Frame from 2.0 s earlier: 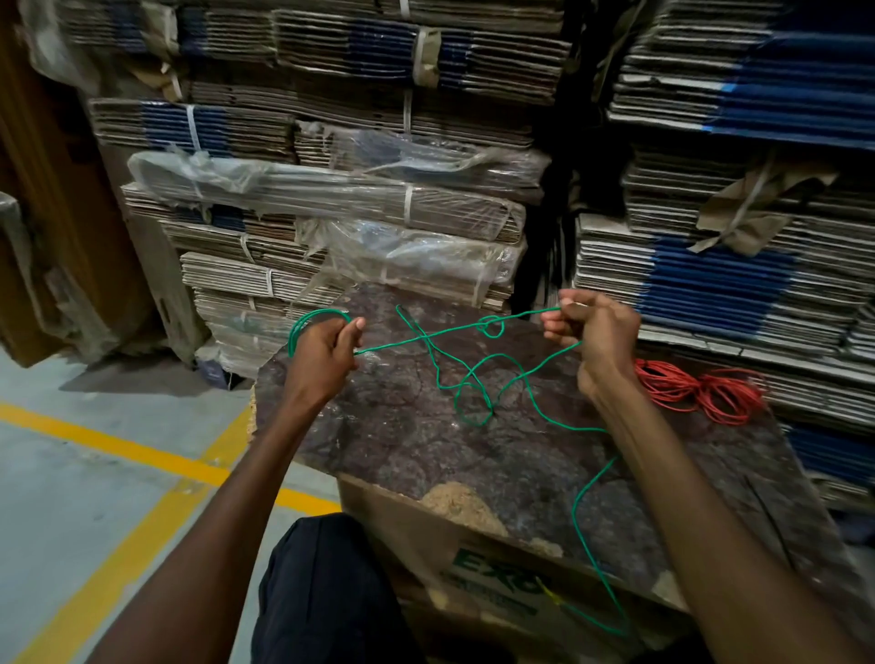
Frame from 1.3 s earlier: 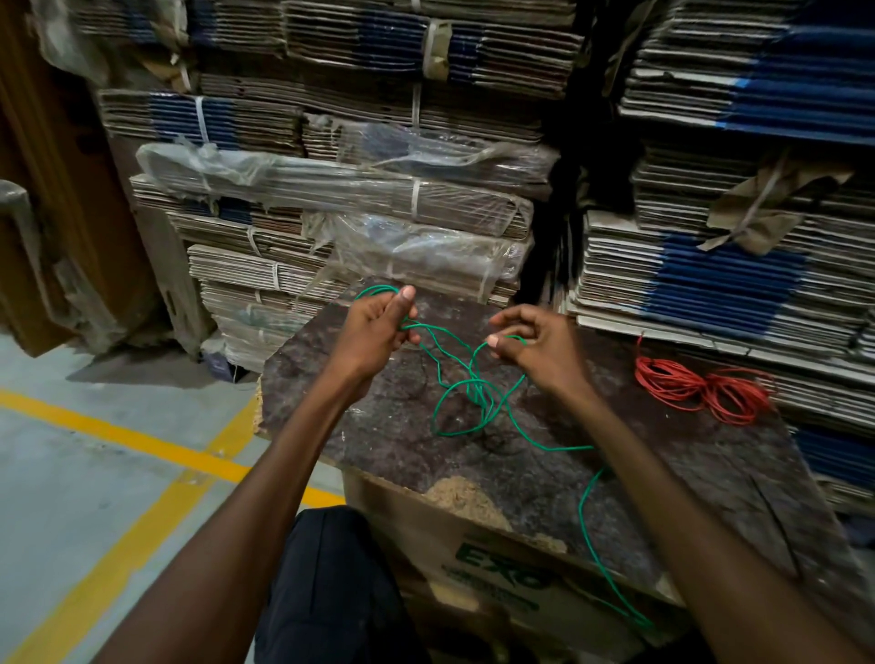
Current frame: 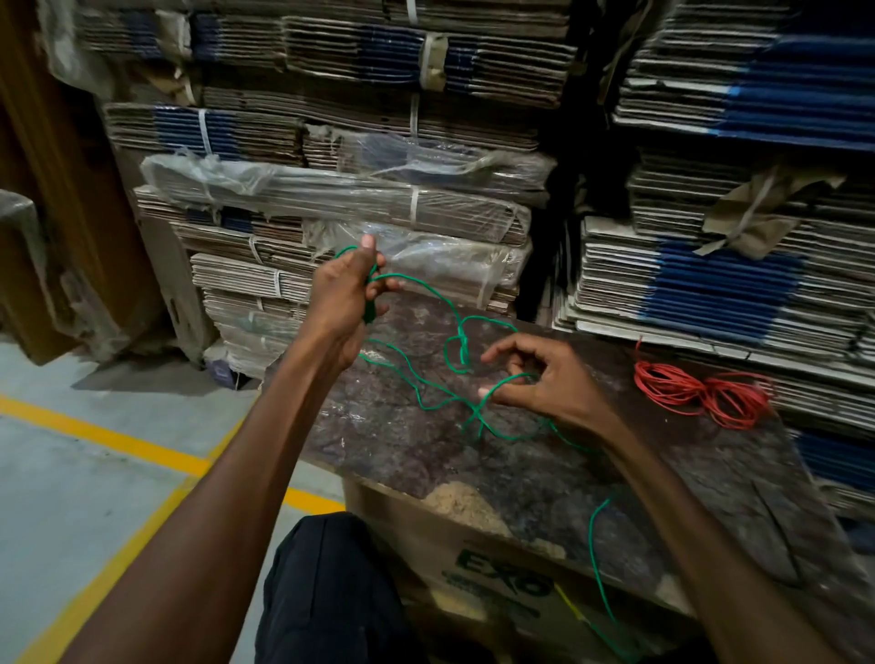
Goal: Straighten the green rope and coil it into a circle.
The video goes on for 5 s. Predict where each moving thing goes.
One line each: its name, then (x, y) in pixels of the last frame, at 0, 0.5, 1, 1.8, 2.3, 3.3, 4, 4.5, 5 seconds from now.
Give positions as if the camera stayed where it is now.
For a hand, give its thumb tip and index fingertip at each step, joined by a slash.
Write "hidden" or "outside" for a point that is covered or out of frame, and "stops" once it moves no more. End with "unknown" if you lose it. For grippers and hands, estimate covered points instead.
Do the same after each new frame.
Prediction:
green rope: (461, 345) (458, 355) (456, 362) (460, 295) (448, 350) (396, 350) (452, 304) (467, 357) (434, 342)
left hand: (372, 236)/(383, 261) (388, 243)/(399, 267) (401, 238)/(412, 261) (342, 264)/(354, 285) (304, 297)/(312, 310) (393, 246)/(403, 273) (443, 287)/(436, 317) (450, 309)/(446, 344) (418, 267)/(435, 296)
right hand: (481, 393)/(484, 360) (471, 376)/(473, 324) (457, 340)/(459, 334) (580, 300)/(574, 309) (605, 304)/(608, 301) (449, 344)/(441, 354) (510, 282)/(505, 287) (498, 289)/(517, 295) (481, 355)/(473, 375)

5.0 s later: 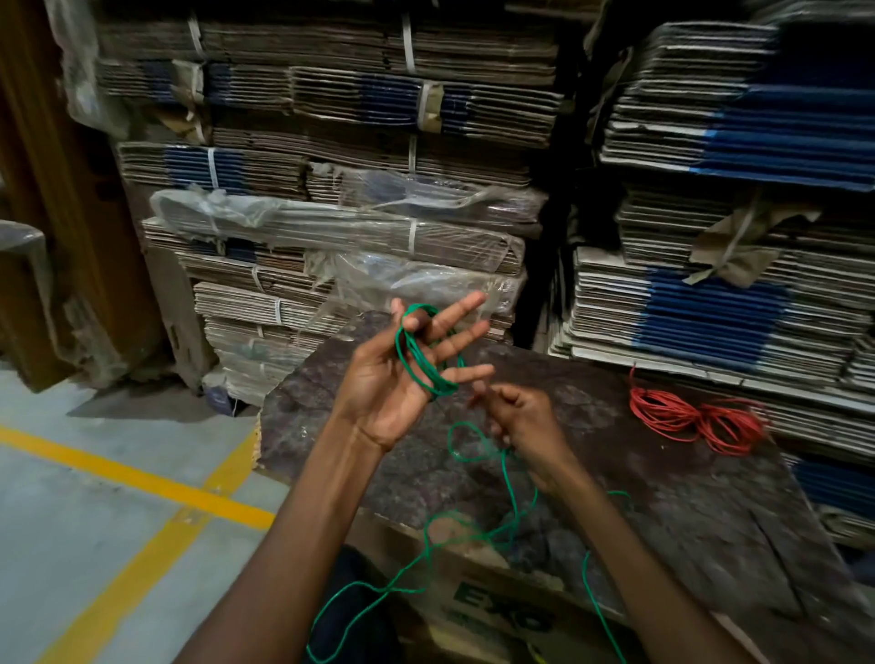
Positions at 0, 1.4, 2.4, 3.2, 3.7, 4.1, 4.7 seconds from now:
green rope: (431, 372) (444, 359) (412, 351) (387, 312) (413, 363) (402, 391) (369, 341)
left hand: (414, 301)/(431, 329) (470, 372)/(443, 409) (383, 295)/(397, 320) (423, 308)/(429, 333) (446, 370)/(432, 408) (400, 368)/(397, 416) (333, 285)/(346, 320)
right hand: (476, 384)/(469, 404) (551, 371)/(549, 355) (505, 443)/(499, 446) (498, 463)/(507, 481) (550, 342)/(545, 330) (488, 290)/(514, 309) (456, 372)/(480, 400)

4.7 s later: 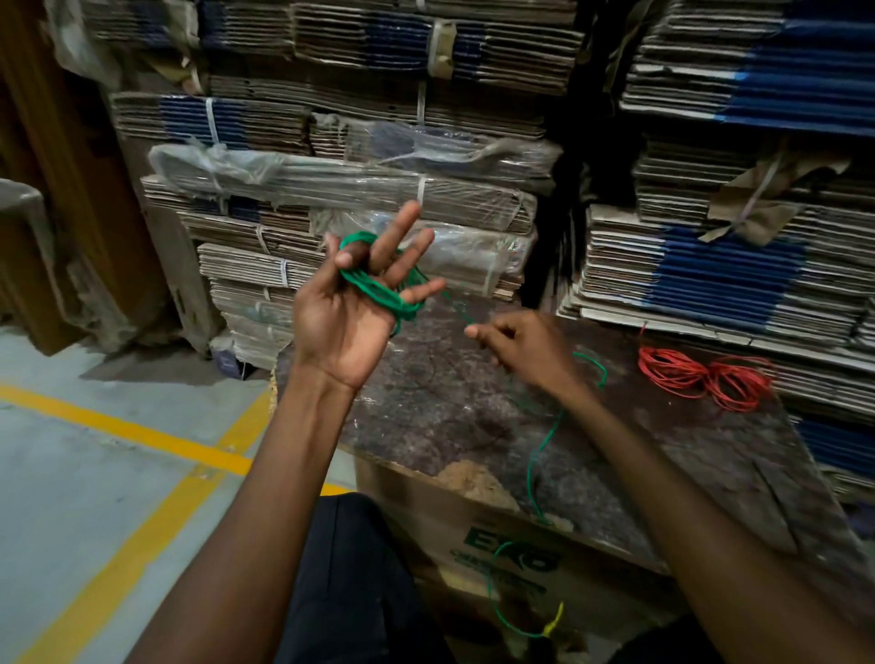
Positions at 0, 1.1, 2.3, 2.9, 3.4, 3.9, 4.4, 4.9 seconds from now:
green rope: (384, 292) (438, 328) (353, 329) (352, 338) (335, 335) (369, 351) (395, 332) (424, 348)
left hand: (349, 232)/(366, 265) (470, 338)/(459, 384) (314, 271)/(335, 295) (320, 280)/(340, 307) (294, 277)/(313, 299) (344, 289)/(361, 317) (379, 262)/(392, 296) (399, 273)/(415, 316)
right hand: (469, 326)/(492, 354) (567, 302)/(562, 298) (592, 332)/(591, 326) (617, 291)/(608, 303) (578, 358)/(616, 388) (561, 366)/(572, 348) (502, 337)/(474, 364) (529, 305)/(546, 328)

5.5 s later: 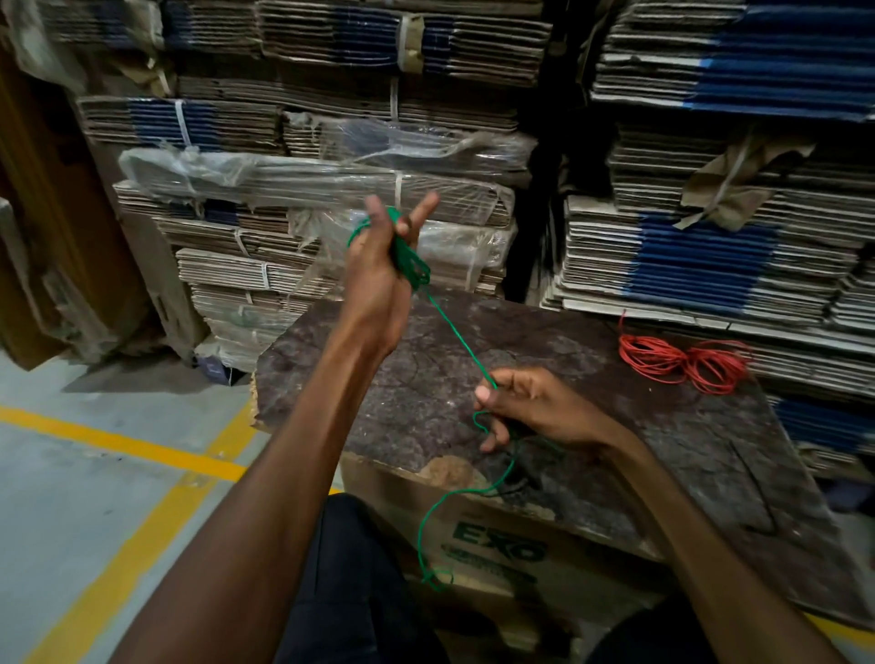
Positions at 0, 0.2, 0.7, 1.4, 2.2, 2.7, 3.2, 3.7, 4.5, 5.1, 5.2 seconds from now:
green rope: (409, 263) (430, 250) (436, 310) (390, 354) (297, 346) (349, 350) (370, 322) (368, 302) (340, 325) (415, 391) (422, 377)
left hand: (381, 201)/(409, 235) (473, 247)/(472, 299) (486, 328)/(457, 361) (373, 290)/(382, 321) (252, 309)/(265, 322) (311, 294)/(329, 316) (354, 252)/(368, 284) (346, 233)/(364, 261) (319, 264)/(334, 290) (421, 363)/(404, 405) (398, 340)/(399, 390)
right hand: (477, 395)/(480, 410) (495, 399)/(486, 396) (545, 325)/(545, 322) (515, 383)/(510, 368) (644, 345)/(638, 354) (520, 351)/(522, 328) (389, 393)/(400, 328) (420, 368)/(412, 366) (544, 332)/(540, 338) (563, 291)/(556, 310) (546, 303)/(541, 321)

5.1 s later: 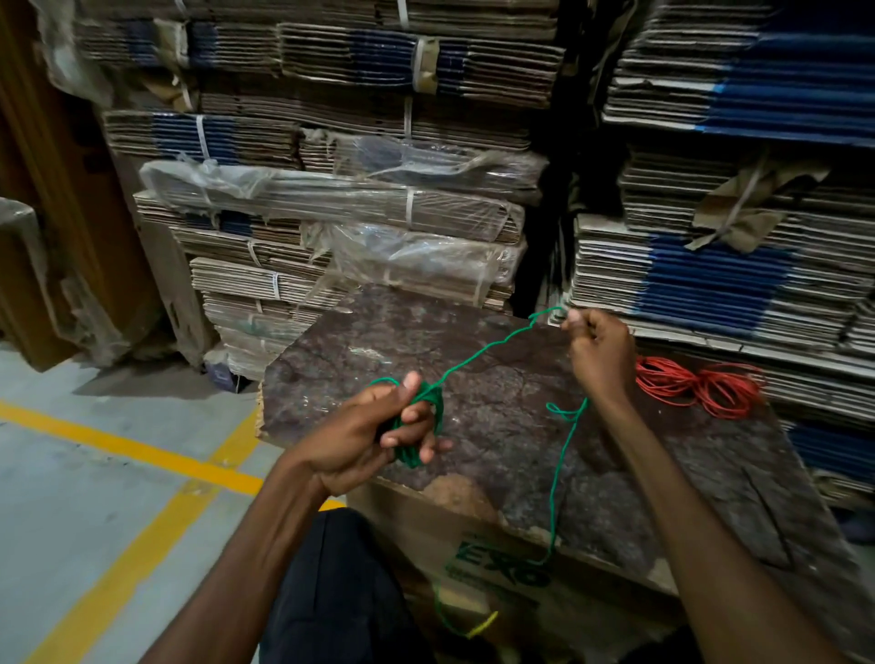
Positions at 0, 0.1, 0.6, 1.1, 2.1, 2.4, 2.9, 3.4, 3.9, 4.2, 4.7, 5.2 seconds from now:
green rope: (421, 408) (428, 394) (384, 277) (384, 298) (417, 396) (380, 365) (380, 299) (368, 304) (378, 316) (377, 342) (391, 387) (426, 383)
left hand: (428, 382)/(410, 423) (405, 358)/(405, 409) (340, 221)/(364, 246) (425, 290)/(424, 328) (422, 377)/(400, 421) (352, 305)/(366, 342) (340, 253)/(365, 273) (332, 260)/(359, 279) (420, 316)/(411, 347) (425, 341)/(408, 372) (429, 388)/(411, 440) (407, 350)/(419, 407)
right hand: (572, 310)/(564, 329) (555, 322)/(549, 339) (506, 409)/(504, 432) (536, 415)/(542, 446) (515, 291)/(536, 306) (525, 307)/(526, 336) (512, 377)/(500, 382) (529, 388)/(530, 414) (548, 388)/(554, 419) (581, 351)/(579, 384) (557, 242)/(554, 260) (491, 274)/(501, 283)

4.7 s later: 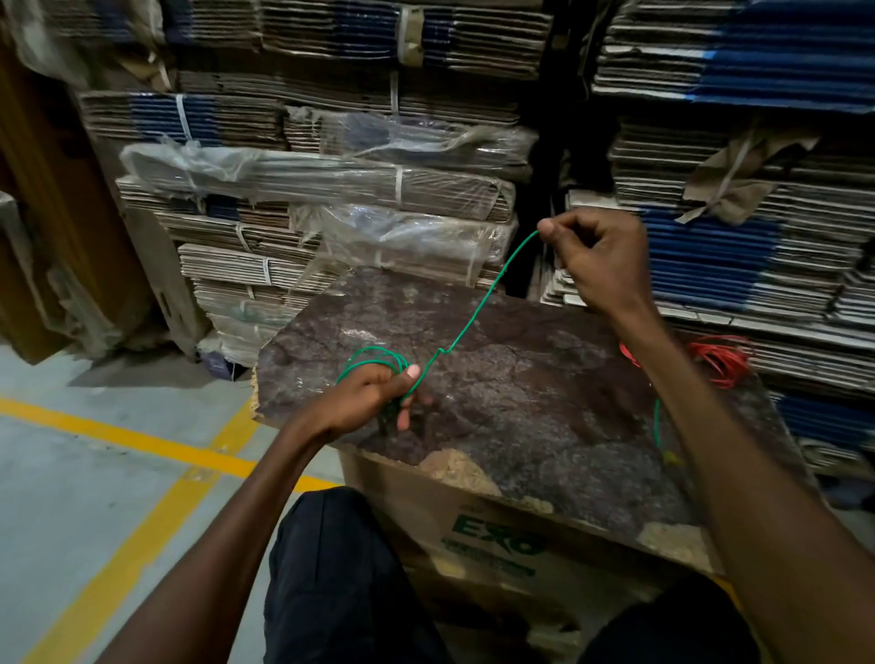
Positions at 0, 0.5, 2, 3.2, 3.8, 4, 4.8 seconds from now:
green rope: (383, 364) (417, 359) (423, 348) (371, 297) (432, 351) (438, 369) (461, 379)
left hand: (422, 365)/(405, 416) (396, 323)/(409, 379) (454, 339)/(447, 386) (353, 259)/(382, 274) (480, 361)/(465, 404) (483, 369)/(478, 418) (422, 329)/(435, 369)
right hand: (546, 215)/(543, 233) (481, 249)/(492, 259) (527, 264)/(530, 262) (503, 421)/(517, 443) (563, 337)/(567, 326) (569, 324)/(561, 310) (511, 386)/(514, 385)

